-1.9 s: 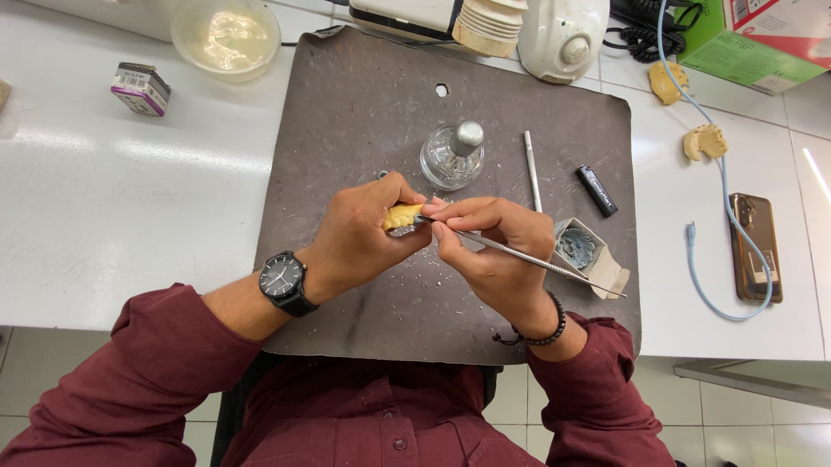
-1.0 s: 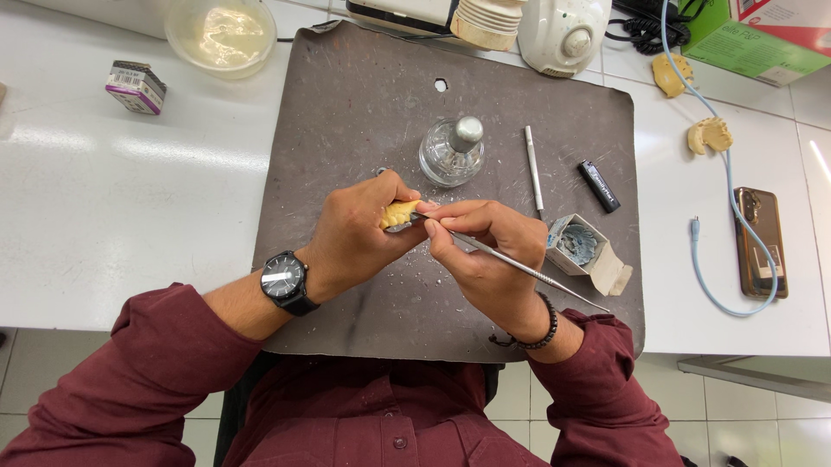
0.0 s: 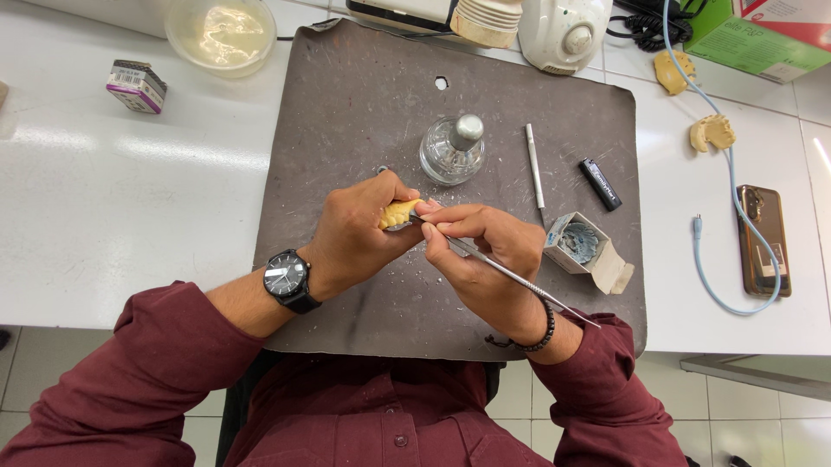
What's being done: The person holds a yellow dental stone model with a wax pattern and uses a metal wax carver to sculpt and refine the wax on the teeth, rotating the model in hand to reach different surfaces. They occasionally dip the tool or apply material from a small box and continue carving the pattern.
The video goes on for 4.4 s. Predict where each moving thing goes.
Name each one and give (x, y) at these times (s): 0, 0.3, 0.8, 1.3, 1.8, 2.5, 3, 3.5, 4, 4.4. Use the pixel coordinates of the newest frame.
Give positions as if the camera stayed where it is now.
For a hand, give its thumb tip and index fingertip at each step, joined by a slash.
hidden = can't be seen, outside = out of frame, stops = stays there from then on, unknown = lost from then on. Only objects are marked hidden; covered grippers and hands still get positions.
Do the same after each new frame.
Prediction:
yellow dental model with blue wax tooth: (400, 213) (390, 215) (360, 218) (308, 221) (203, 230) outside (4, 334) (196, 244) outside hidden
thin metal wax carver: (506, 271) (502, 277) (497, 292) (485, 319) (458, 374) outside (607, 390) (588, 293) (480, 41) (480, 41)
silver-handled craft knife: (535, 170) (535, 170) (535, 170) (535, 170) (535, 170) (535, 170) (535, 170) (535, 170) (535, 170) (525, 78)
left hand: (434, 223)/(407, 201) (426, 227)/(397, 202) (401, 230)/(369, 201) (361, 236)/(316, 195) (285, 250)/(206, 193) unknown
right hand: (425, 228)/(442, 231) (417, 231)/(436, 233) (388, 239)/(412, 245) (333, 254)/(359, 259) (193, 283)/(215, 296) unknown

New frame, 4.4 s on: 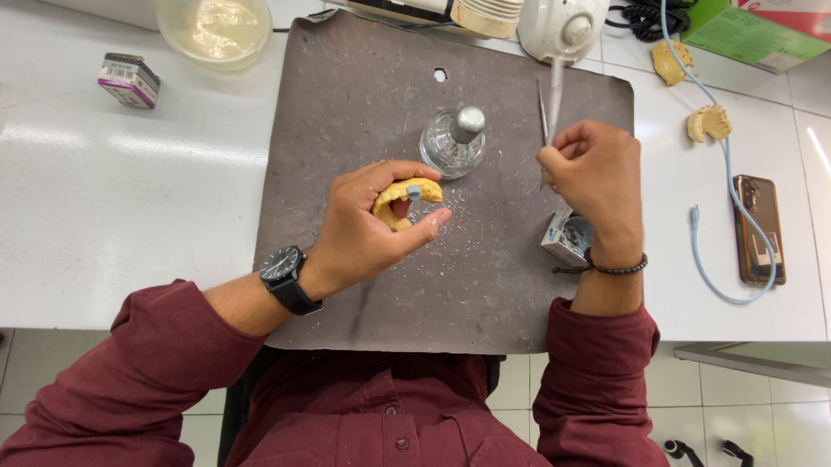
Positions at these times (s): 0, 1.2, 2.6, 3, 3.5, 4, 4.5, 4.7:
yellow dental model with blue wax tooth: (405, 196) (421, 177) (423, 176) (426, 174) stops
silver-handled craft knife: (553, 117) (499, 230) (492, 229) (496, 231) (497, 230) (494, 228) (506, 223) (499, 225)
left hand: (443, 219)/(435, 182) (441, 178)/(440, 144) (443, 176)/(443, 143) (445, 173)/(445, 141) (446, 171)/(446, 140) (447, 169)/(447, 135) stops
right hand: (546, 154)/(551, 153) (438, 199)/(454, 194) (438, 199)/(454, 196) (440, 199)/(459, 196) stops

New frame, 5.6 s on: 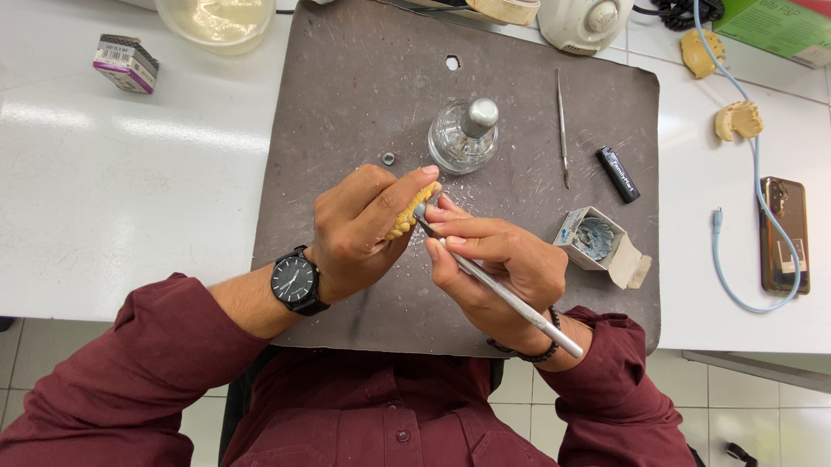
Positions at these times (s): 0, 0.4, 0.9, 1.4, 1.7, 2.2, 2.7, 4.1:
yellow dental model with blue wax tooth: (412, 210) (418, 210) (418, 216) (420, 221) (425, 223) (435, 226) (397, 233) (387, 248)
silver-handled craft knife: (504, 291) (514, 293) (521, 285) (524, 292) (562, 297) (683, 256) (555, 273) (502, 307)
left hand: (424, 201)/(430, 169) (429, 203)/(437, 170) (431, 205)/(441, 173) (430, 207)/(442, 179) (455, 217)/(453, 184) (462, 270)/(456, 233) (428, 275)/(438, 205) (405, 278)/(377, 216)
right hand: (431, 242)/(455, 243) (439, 244)/(464, 242) (448, 239)/(469, 238) (448, 246)/(470, 245) (490, 241)/(509, 237) (617, 211)/(543, 198) (476, 261)/(486, 241) (412, 267)/(434, 267)

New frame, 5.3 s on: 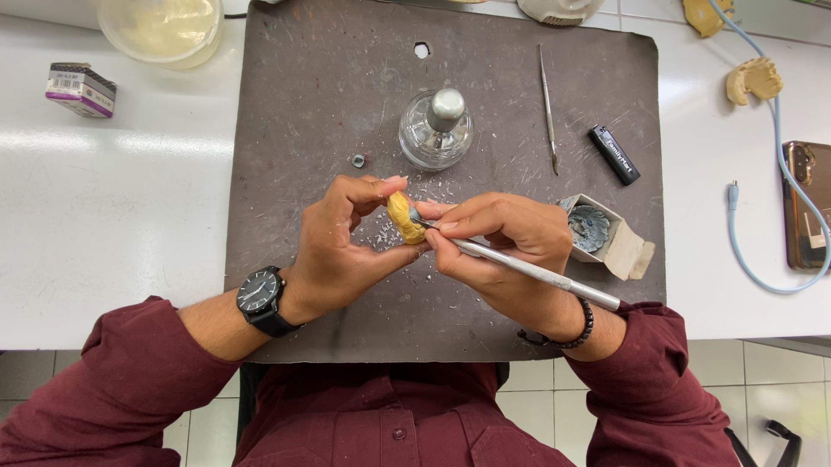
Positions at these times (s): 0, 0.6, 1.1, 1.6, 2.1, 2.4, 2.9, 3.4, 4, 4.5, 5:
left hand: (424, 248)/(396, 186) (420, 250)/(394, 186) (420, 251)/(394, 184) (420, 248)/(397, 180) (419, 250)/(399, 179) (419, 251)/(399, 179) (418, 251)/(402, 175) stops

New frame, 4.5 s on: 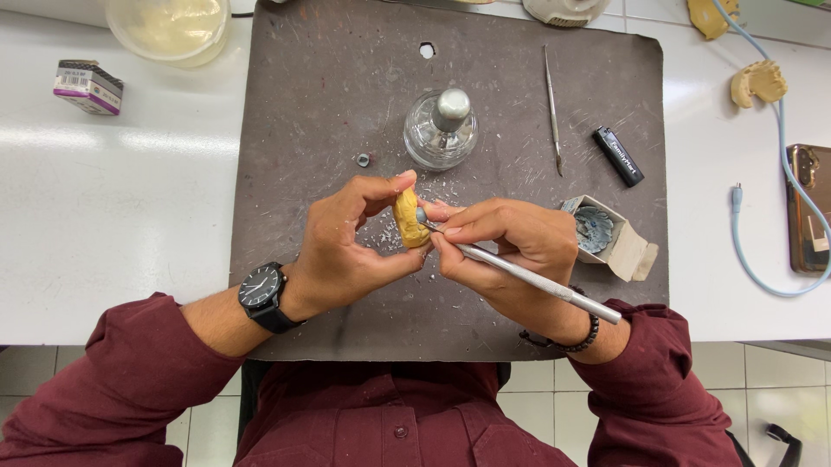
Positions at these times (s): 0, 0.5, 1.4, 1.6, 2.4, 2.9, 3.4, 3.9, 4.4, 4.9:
yellow dental model with blue wax tooth: (410, 218) (410, 220) (408, 221) (403, 221) (396, 233) (395, 232) (394, 236) (388, 236) stops
silver-handled craft knife: (523, 272) (526, 276) (524, 282) (545, 274) (520, 293) (513, 294) (530, 292) (522, 280) (505, 297) (501, 299)
left hand: (424, 251)/(411, 176) (427, 251)/(414, 176) (424, 250)/(416, 172) (413, 246)/(424, 170) (415, 243)/(421, 188) (418, 242)/(419, 189) (423, 243)/(421, 196) (428, 260)/(411, 197) (424, 255)/(403, 198) (423, 250)/(401, 195)
right hand: (435, 238)/(453, 233) (437, 241)/(453, 234) (435, 245)/(452, 241) (449, 240)/(471, 237) (430, 257)/(447, 250) (422, 255)/(439, 248) (439, 253)/(455, 248) (432, 249)/(450, 242) (413, 264)/(429, 255) (410, 264)/(425, 255)

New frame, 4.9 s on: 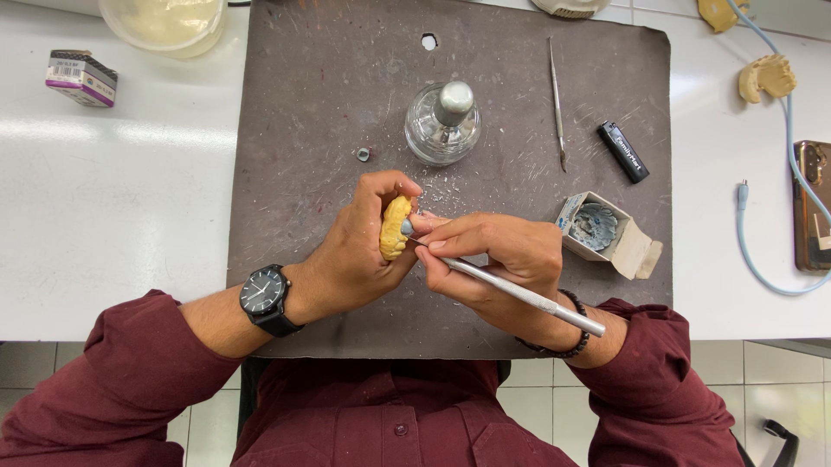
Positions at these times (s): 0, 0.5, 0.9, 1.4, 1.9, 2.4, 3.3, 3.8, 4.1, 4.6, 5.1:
yellow dental model with blue wax tooth: (395, 228) (397, 236) (394, 236) (393, 237) (390, 238) stops
silver-handled craft knife: (509, 287) (513, 300) (506, 304) (504, 310) (503, 310) (499, 312) (500, 312) (494, 318) (494, 319) (500, 305) (495, 311)
left hand: (431, 241)/(411, 187) (435, 253)/(418, 196) (430, 251)/(416, 198) (428, 251)/(414, 197) (426, 249)/(411, 198) stops
right hand: (420, 253)/(436, 244) (421, 258)/(441, 254) (418, 259)/(435, 255) (415, 257)/(433, 257) (413, 262)/(430, 258) (410, 267)/(424, 261) (409, 270)/(423, 264) (408, 270)/(422, 265) (408, 273)/(422, 267) (412, 263)/(425, 251) (406, 263)/(422, 254)

